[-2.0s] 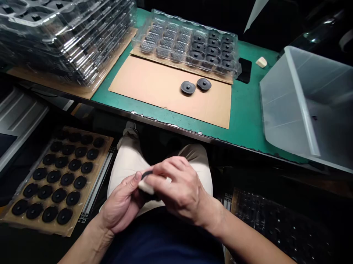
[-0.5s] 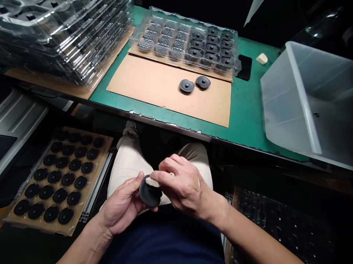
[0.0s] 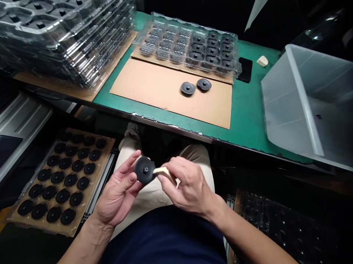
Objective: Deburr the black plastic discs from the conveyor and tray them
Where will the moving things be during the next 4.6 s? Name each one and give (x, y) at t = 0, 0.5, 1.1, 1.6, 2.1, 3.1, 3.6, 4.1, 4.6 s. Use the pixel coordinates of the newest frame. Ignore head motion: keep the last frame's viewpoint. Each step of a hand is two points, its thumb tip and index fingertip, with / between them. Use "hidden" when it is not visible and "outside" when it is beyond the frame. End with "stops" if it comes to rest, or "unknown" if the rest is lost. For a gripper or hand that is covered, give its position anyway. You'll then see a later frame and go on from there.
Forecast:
black plastic disc: (145, 170) (138, 168) (149, 173) (162, 170) (163, 176) (171, 165) (169, 166) (171, 169) (170, 171)
cream deburring block: (163, 173) (156, 170) (173, 168) (174, 182) (175, 186) (195, 161) (192, 162) (194, 167) (192, 161)
left hand: (139, 173)/(139, 155) (138, 178)/(127, 153) (140, 178)/(143, 156) (163, 172)/(159, 155) (166, 160)/(164, 163) (172, 172)/(164, 151) (170, 175)/(163, 151) (172, 176)/(165, 152) (171, 178)/(164, 154)
right hand: (160, 178)/(164, 183) (155, 171)/(156, 177) (170, 159)/(166, 164) (171, 164)/(175, 180) (173, 168)/(176, 183) (191, 160)/(188, 147) (190, 166)/(187, 159) (191, 169)/(190, 163) (189, 162)/(187, 156)

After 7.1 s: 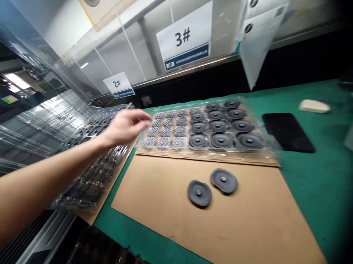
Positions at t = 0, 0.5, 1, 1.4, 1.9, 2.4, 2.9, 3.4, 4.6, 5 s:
left hand: (151, 123)/(153, 122) (207, 216)/(209, 185) unknown

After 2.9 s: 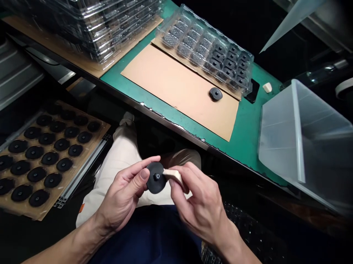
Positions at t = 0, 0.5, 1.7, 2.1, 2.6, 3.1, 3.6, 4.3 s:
black plastic disc: (156, 177) (152, 170) (150, 174) (148, 192) (147, 162) (150, 184) (150, 199) (149, 168)
cream deburring block: (174, 176) (171, 182) (164, 170) (149, 190) (167, 164) (162, 176) (149, 188) (165, 166)
left hand: (149, 167)/(157, 159) (145, 164)/(151, 151) (147, 166)/(153, 157) (148, 167)/(161, 181) (143, 165)/(143, 146) (145, 169)/(156, 165) (147, 170)/(160, 174) (142, 171)/(144, 149)
right hand: (175, 182)/(169, 180) (171, 181)/(170, 190) (166, 175)/(160, 176) (160, 188)/(146, 181) (165, 169)/(162, 176) (165, 179)/(158, 175) (160, 186)/(149, 181) (166, 169)/(165, 176)

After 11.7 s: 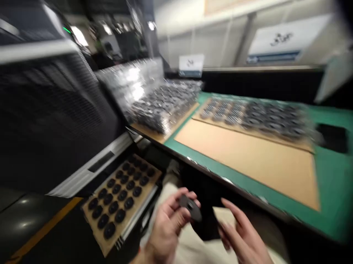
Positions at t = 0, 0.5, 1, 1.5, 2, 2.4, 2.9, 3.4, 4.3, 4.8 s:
black plastic disc: (191, 208) (202, 223) (204, 226) (201, 220) (195, 219) (194, 215) (196, 223) (198, 222) (200, 244) (196, 227)
cream deburring block: (224, 219) (224, 228) (218, 223) (218, 235) (211, 224) (208, 228) (211, 222) (212, 219) (201, 236) (208, 222)
left hand: (185, 208)/(184, 190) (205, 234)/(200, 203) (203, 232)/(200, 205) (196, 217)/(198, 201) (190, 212)/(195, 202) (189, 213)/(191, 199) (190, 212)/(197, 205) (191, 214)/(195, 203) (195, 213)/(210, 223) (194, 216)/(199, 212)
right hand: (226, 219)/(225, 203) (223, 235)/(217, 232) (224, 230)/(213, 218) (219, 232)/(215, 236) (213, 230)/(208, 230) (209, 229)/(206, 234) (212, 228)/(207, 227) (212, 225)/(206, 225) (212, 235)/(200, 225) (212, 225)/(206, 223)

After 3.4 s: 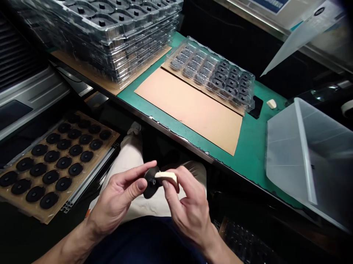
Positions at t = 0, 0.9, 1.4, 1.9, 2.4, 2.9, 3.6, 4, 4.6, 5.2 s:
black plastic disc: (152, 183) (151, 201) (150, 186) (150, 174) (149, 176) (155, 204) (161, 182) (153, 185) (165, 184) (169, 186)
cream deburring block: (167, 177) (153, 197) (162, 179) (161, 181) (165, 175) (155, 189) (169, 203) (174, 201) (182, 198) (198, 188)
left hand: (145, 178)/(152, 164) (150, 173)/(164, 178) (148, 177)/(155, 169) (150, 181)/(149, 159) (147, 188)/(146, 159) (148, 202)/(158, 175) (159, 175)/(163, 164) (167, 183)/(161, 175) (159, 183)/(164, 167) (170, 199)/(164, 167)
right hand: (166, 184)/(160, 184) (165, 193)/(154, 186) (166, 181)/(160, 180) (159, 179)/(160, 188) (166, 178)/(167, 186) (165, 186)/(155, 180) (168, 183)/(168, 199) (168, 191)/(165, 208) (175, 175)/(170, 189) (193, 186)/(196, 168)

